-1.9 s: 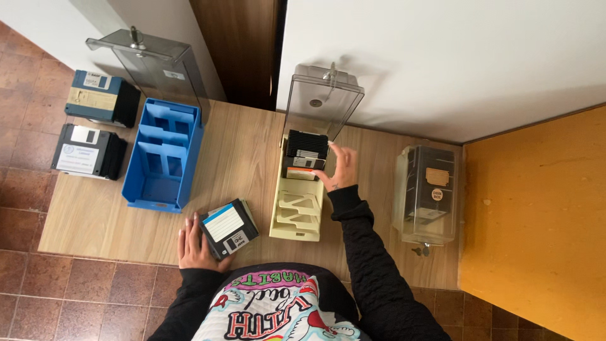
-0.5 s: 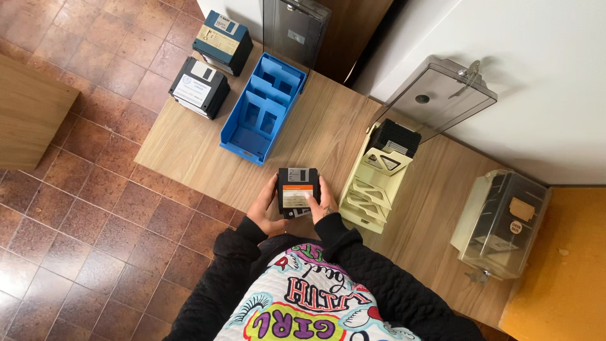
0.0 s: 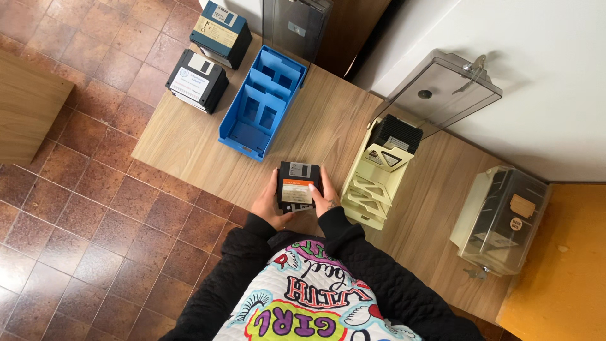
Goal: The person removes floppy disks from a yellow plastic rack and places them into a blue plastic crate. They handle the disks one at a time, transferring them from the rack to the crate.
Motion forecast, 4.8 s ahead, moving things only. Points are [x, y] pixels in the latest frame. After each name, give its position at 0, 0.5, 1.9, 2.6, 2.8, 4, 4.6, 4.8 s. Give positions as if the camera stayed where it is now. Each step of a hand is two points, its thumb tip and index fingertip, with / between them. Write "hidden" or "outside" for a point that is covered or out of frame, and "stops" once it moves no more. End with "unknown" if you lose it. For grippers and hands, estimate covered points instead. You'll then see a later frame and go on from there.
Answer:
black floppy disk with orange label: [299, 183] [300, 187] [299, 191] [300, 191] [300, 191] [299, 186] [323, 146] [333, 127]
left hand: [298, 215]/[275, 167] [294, 219]/[288, 163] [289, 212]/[300, 158] [291, 210]/[298, 156] [290, 211]/[298, 156] [276, 178]/[271, 163] [315, 128]/[309, 122] [329, 107]/[320, 101]
right hand: [309, 183]/[320, 166] [307, 181]/[313, 158] [303, 185]/[298, 163] [309, 194]/[301, 168] [306, 184]/[302, 170] [317, 176]/[322, 162] [339, 138]/[345, 141] [350, 122]/[351, 129]

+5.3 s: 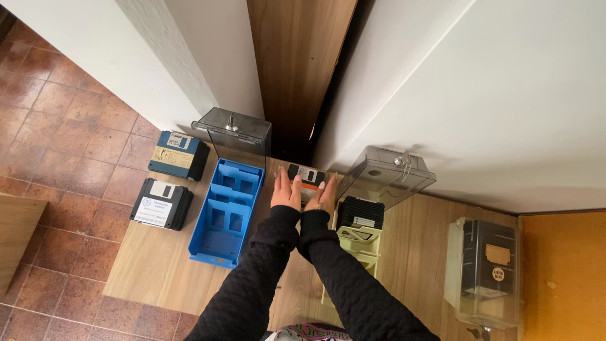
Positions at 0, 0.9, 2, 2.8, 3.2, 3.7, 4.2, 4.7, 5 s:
black floppy disk with orange label: [308, 184] [296, 179] stops
black floppy disk with small photo label: hidden [352, 228] [351, 223] [283, 259] [277, 263] [277, 263] [277, 263] hidden hidden
black floppy disk with white and purple label: hidden hidden hidden [352, 220] [352, 220] [353, 219] [295, 256] [279, 267] [279, 267]
left hand: [300, 174]/[284, 166] [280, 280]/[273, 255] [279, 276]/[270, 254] [254, 280]/[255, 259] [260, 277]/[259, 259] [258, 274]/[256, 261] stops
right hand: [333, 181]/[335, 182] [356, 257]/[368, 237] [358, 222]/[365, 215] [286, 251]/[288, 233] [361, 229]/[377, 208] [368, 214]/[377, 205] [302, 234]/[300, 227] [297, 233]/[298, 229] [350, 220]/[355, 218]

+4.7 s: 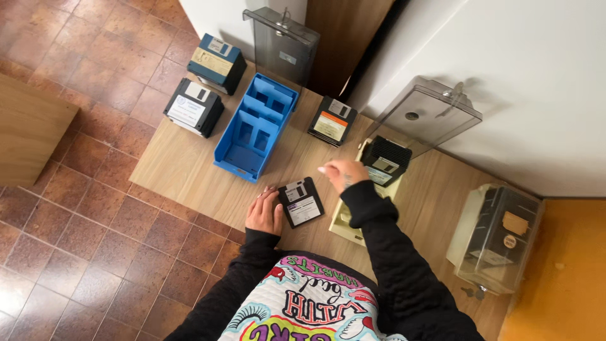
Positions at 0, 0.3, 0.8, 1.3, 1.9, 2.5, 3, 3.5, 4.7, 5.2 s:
black floppy disk with light blue label: [381, 170] [381, 170] [379, 167] [366, 175] [299, 204] [302, 200] [302, 200] [302, 200] hidden hidden
black floppy disk with light blue label: hidden hidden hidden hidden [377, 170] [377, 170] [370, 169] [366, 174] [293, 203] [293, 203]
right hand: [323, 174]/[324, 172] [379, 169]/[385, 169] [379, 172]/[405, 155] [373, 161]/[379, 150] [302, 189]/[300, 182] [383, 163]/[390, 154] [373, 177]/[401, 152] [377, 165]/[383, 156] [384, 173]/[400, 167] [381, 171]/[406, 155]

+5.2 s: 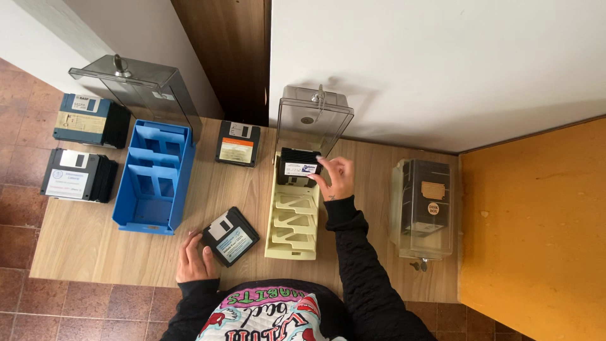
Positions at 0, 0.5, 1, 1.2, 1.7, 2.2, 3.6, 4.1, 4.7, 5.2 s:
black floppy disk with blue-logo white label: [299, 172] [256, 201] [235, 234] [228, 236] [228, 236] [228, 236] hidden hidden hidden hidden
black floppy disk with blue-logo white label: hidden hidden [297, 173] [297, 173] [297, 173] [294, 172] [216, 243] stops
black floppy disk with blue-logo white label: hidden hidden hidden hidden hidden hidden [288, 171] [288, 171] [291, 171] [223, 239]
left hand: [206, 246]/[200, 234] [206, 245]/[199, 230] [212, 246]/[201, 229] [213, 244]/[203, 228] [212, 243]/[200, 228] [204, 246]/[194, 233] [210, 243]/[198, 227] [201, 246]/[192, 233] stops
right hand: [307, 174]/[323, 153] [271, 183]/[275, 168] [242, 211]/[236, 206] [250, 200]/[242, 191] [310, 177]/[318, 159] [304, 170]/[316, 154] [267, 184]/[259, 174] [302, 174]/[317, 154] [304, 171]/[316, 159] [232, 218]/[226, 207]

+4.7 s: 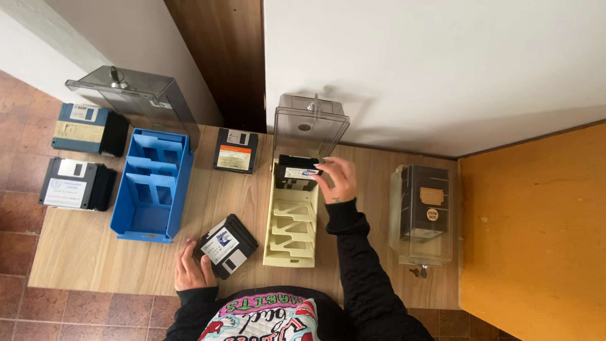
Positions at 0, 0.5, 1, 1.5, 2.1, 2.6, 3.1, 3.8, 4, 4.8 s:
black floppy disk with blue-logo white label: [297, 176] [231, 244] [230, 245] [240, 240] [234, 239] [235, 240] [237, 240] [225, 243] stops
black floppy disk with blue-logo white label: hidden [298, 180] [298, 180] [298, 180] [298, 180] [298, 180] [298, 180] [298, 180] [298, 180] [233, 239]
left hand: [204, 255]/[193, 241] [205, 253]/[193, 239] [210, 256]/[196, 247] [230, 246]/[214, 232] [230, 249]/[206, 234] [240, 267]/[213, 220] [238, 270]/[213, 220] [218, 266]/[191, 251] [209, 262]/[194, 247] [212, 257]/[199, 240]
right hand: [309, 176]/[321, 164] [238, 223]/[232, 212] [238, 230]/[247, 206] [251, 229]/[254, 215] [239, 234]/[241, 209] [260, 259]/[225, 219] [262, 251]/[230, 221] [309, 183]/[318, 160] [302, 189]/[313, 154] [241, 222]/[238, 210]

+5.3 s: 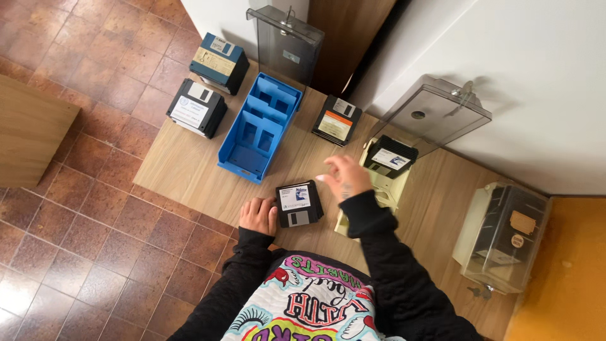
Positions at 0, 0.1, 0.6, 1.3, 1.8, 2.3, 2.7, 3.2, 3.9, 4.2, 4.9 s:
black floppy disk with blue-logo white label: [388, 162] [388, 162] [388, 162] [394, 158] [294, 203] [288, 204] [288, 204] [288, 204] [288, 204] hidden hidden
black floppy disk with blue-logo white label: hidden hidden hidden hidden [384, 157] [384, 157] [384, 157] [379, 160] [305, 202] [289, 204] [287, 202]
left hand: [277, 207]/[274, 197] [277, 206]/[273, 198] [270, 204]/[264, 209] [268, 205]/[261, 209] [270, 203]/[267, 207] [271, 203]/[268, 209] [267, 202]/[264, 211] [262, 205]/[258, 208] [264, 203]/[262, 207] [271, 213]/[266, 213] [269, 211]/[264, 214]
right hand: [321, 178]/[326, 163] [339, 172]/[343, 157] [385, 171]/[410, 144] [404, 161]/[413, 156] [308, 189]/[305, 183] [345, 165]/[341, 161] [405, 161]/[408, 159] [385, 161]/[402, 147] [316, 185]/[315, 175] [298, 193]/[298, 184] [384, 167]/[387, 159]

